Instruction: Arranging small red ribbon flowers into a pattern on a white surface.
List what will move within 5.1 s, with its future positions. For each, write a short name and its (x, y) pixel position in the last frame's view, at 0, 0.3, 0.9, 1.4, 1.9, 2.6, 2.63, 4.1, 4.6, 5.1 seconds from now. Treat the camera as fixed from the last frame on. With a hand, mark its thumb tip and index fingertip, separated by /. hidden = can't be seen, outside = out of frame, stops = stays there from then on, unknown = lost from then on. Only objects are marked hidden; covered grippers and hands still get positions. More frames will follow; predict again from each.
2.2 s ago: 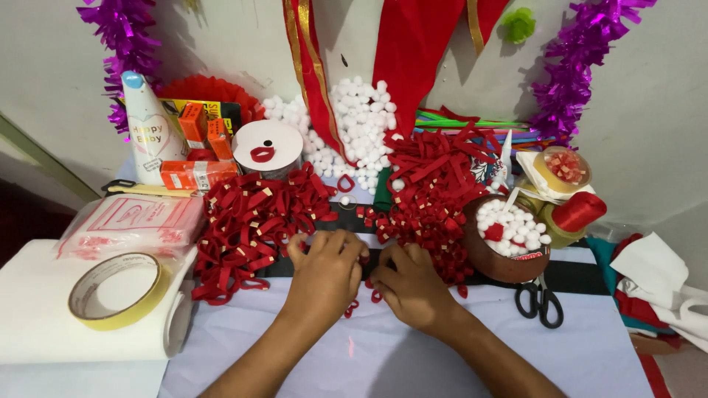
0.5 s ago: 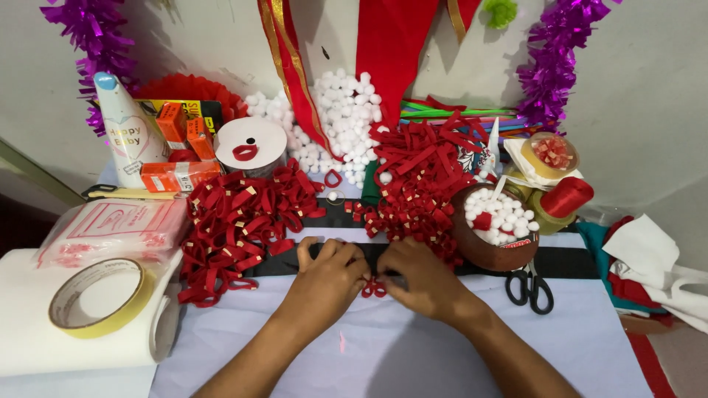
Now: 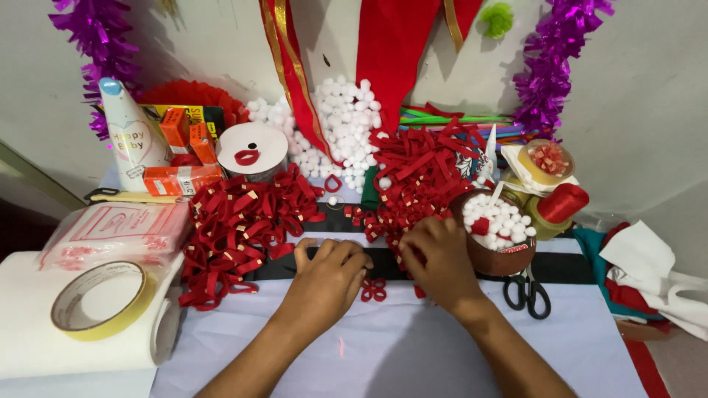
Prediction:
small red ribbon loop: hidden hidden (404, 243) (378, 264) (380, 259) (386, 258) (385, 258) hidden hidden hidden
left hand: (361, 269)/(368, 267) (361, 266)/(367, 263) (365, 267)/(372, 260) (373, 268)/(373, 261) (368, 265)/(371, 259) (360, 262)/(365, 257) (358, 263)/(363, 257) (351, 276)/(361, 280) (352, 278)/(362, 281) (365, 295)/(363, 281)
right hand: (403, 245)/(403, 246) (400, 262)/(406, 245) (406, 243)/(401, 238) (384, 266)/(383, 264) (384, 266)/(385, 258) (387, 260)/(383, 251) (386, 261)/(382, 250) (386, 271)/(373, 277) (389, 270)/(372, 279) (382, 298)/(381, 287)

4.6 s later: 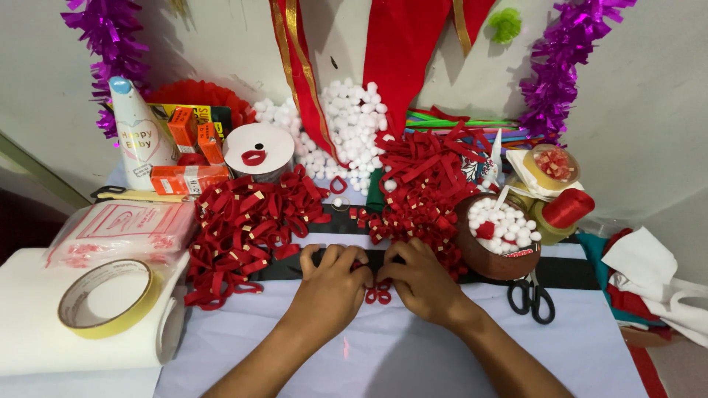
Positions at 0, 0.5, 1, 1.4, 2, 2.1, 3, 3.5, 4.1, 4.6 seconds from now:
left hand: (357, 280)/(367, 283) (370, 298)/(368, 284) (372, 300)/(366, 284) (375, 304)/(368, 282) (371, 311)/(371, 273) (371, 311)/(370, 273) (381, 273)/(375, 251) (371, 261)/(370, 245) stops
right hand: (394, 273)/(376, 281) (387, 301)/(386, 290) (380, 292)/(387, 291) (383, 281)/(390, 285) (384, 297)/(378, 287) (386, 308)/(380, 280) (495, 202)/(493, 198) (482, 221)/(476, 208) (495, 221)/(500, 218) (494, 211)/(484, 202)

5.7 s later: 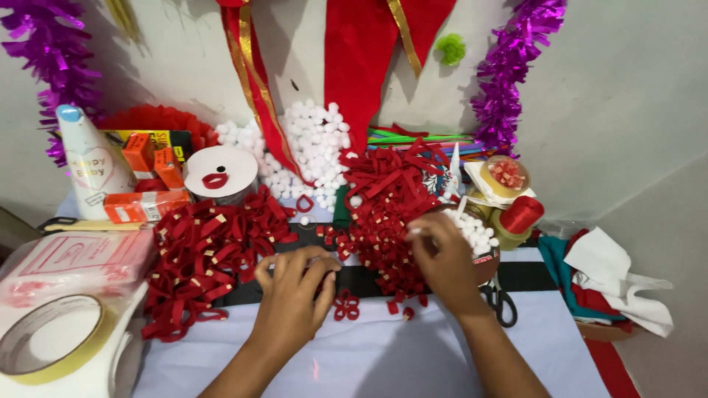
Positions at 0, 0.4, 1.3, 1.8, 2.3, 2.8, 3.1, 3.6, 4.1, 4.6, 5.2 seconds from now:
small white pom-pom: (415, 230) (356, 285) (344, 307) stops
left hand: (330, 277)/(337, 269) (326, 276)/(329, 271) (323, 275)/(326, 270) (322, 292)/(329, 305) (319, 289)/(328, 297) (325, 300)/(342, 307) (322, 296)/(344, 291) (317, 290)/(337, 276) (309, 272)/(321, 263) (325, 280)/(336, 281) (325, 279)/(337, 284)
right hand: (413, 233)/(408, 231) (356, 289)/(349, 281) (344, 313)/(340, 308) (349, 307)/(348, 306) (370, 275)/(363, 272) (396, 246)/(389, 245) (378, 259)/(378, 258) (384, 289)/(391, 282) (379, 290)/(384, 287) (381, 275)/(383, 276) (380, 263)/(379, 258)

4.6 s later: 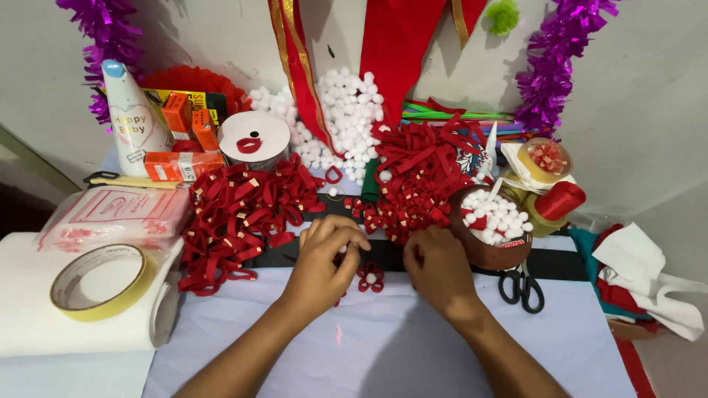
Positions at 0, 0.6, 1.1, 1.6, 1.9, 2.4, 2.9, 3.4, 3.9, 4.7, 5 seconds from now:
small red ribbon loop: hidden hidden hidden hidden hidden (384, 249) (379, 257) (384, 247) (376, 279) (363, 334) (362, 332)
left hand: (355, 249)/(366, 251) (355, 249)/(367, 254) (354, 250)/(367, 256) (355, 251)/(367, 257) (356, 251)/(367, 256) (370, 253)/(377, 238) (375, 258)/(371, 254) (363, 240)/(364, 230) (345, 253)/(353, 247) (350, 350)/(357, 343) (366, 351)/(361, 321)
right hand: (408, 250)/(410, 252) (408, 238)/(407, 233) (412, 250)/(410, 239) (404, 255)/(400, 245) (406, 246)/(409, 244) (393, 251)/(387, 249) (380, 264)/(377, 258) (383, 253)/(390, 252) (393, 293)/(383, 278) (367, 341)/(369, 340) (400, 317)/(400, 315)

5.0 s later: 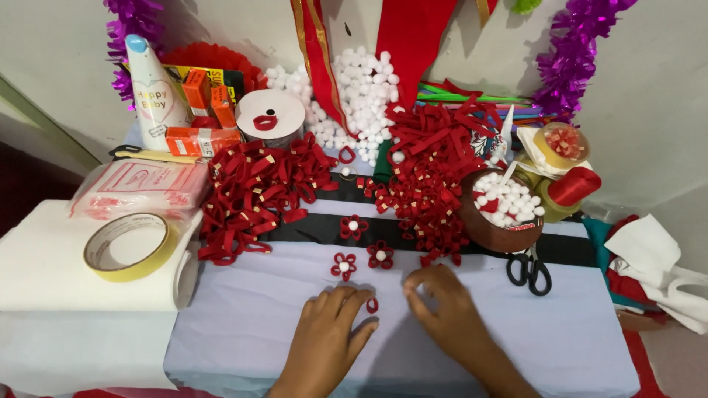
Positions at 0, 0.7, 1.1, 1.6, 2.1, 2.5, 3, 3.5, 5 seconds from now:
small red ribbon loop: (373, 304) (362, 302) (363, 298) (362, 294) (363, 294) (363, 294) (361, 296) stops
small red ribbon loop: hidden hidden hidden hidden hidden (441, 257) (385, 296) (374, 300) (375, 304)
left hand: (375, 322)/(372, 293) (360, 309)/(368, 295) (363, 304)/(366, 273) (360, 304)/(361, 293) (359, 300)/(361, 293) (362, 298)/(359, 294) (361, 300)/(356, 298) (364, 298)/(358, 297) (364, 312)/(363, 293)
right hand: (410, 292)/(410, 290) (446, 296)/(442, 298) (404, 341)/(393, 322) (423, 319)/(420, 307) (453, 258)/(445, 247) (451, 265)/(449, 260) (390, 307)/(384, 295) (378, 311)/(376, 303) (373, 315)/(375, 303)

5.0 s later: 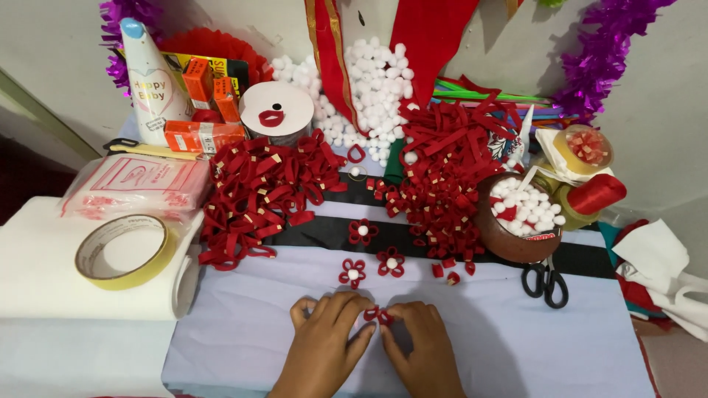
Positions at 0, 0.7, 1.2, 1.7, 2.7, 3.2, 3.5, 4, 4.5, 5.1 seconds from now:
left hand: (373, 325)/(372, 305) (345, 313)/(348, 298) (344, 310)/(349, 301) (346, 309)/(353, 304) (347, 308)/(356, 306) (350, 311)/(358, 306) (352, 310)/(358, 308) stops
right hand: (382, 328)/(385, 315) (464, 253)/(460, 244) (447, 245)/(447, 237) (474, 238)/(468, 236) (478, 235)/(477, 228) (456, 233)/(461, 215) (464, 206)/(464, 205) (492, 232)/(490, 229) (497, 225)/(503, 224) (494, 231)/(501, 229)

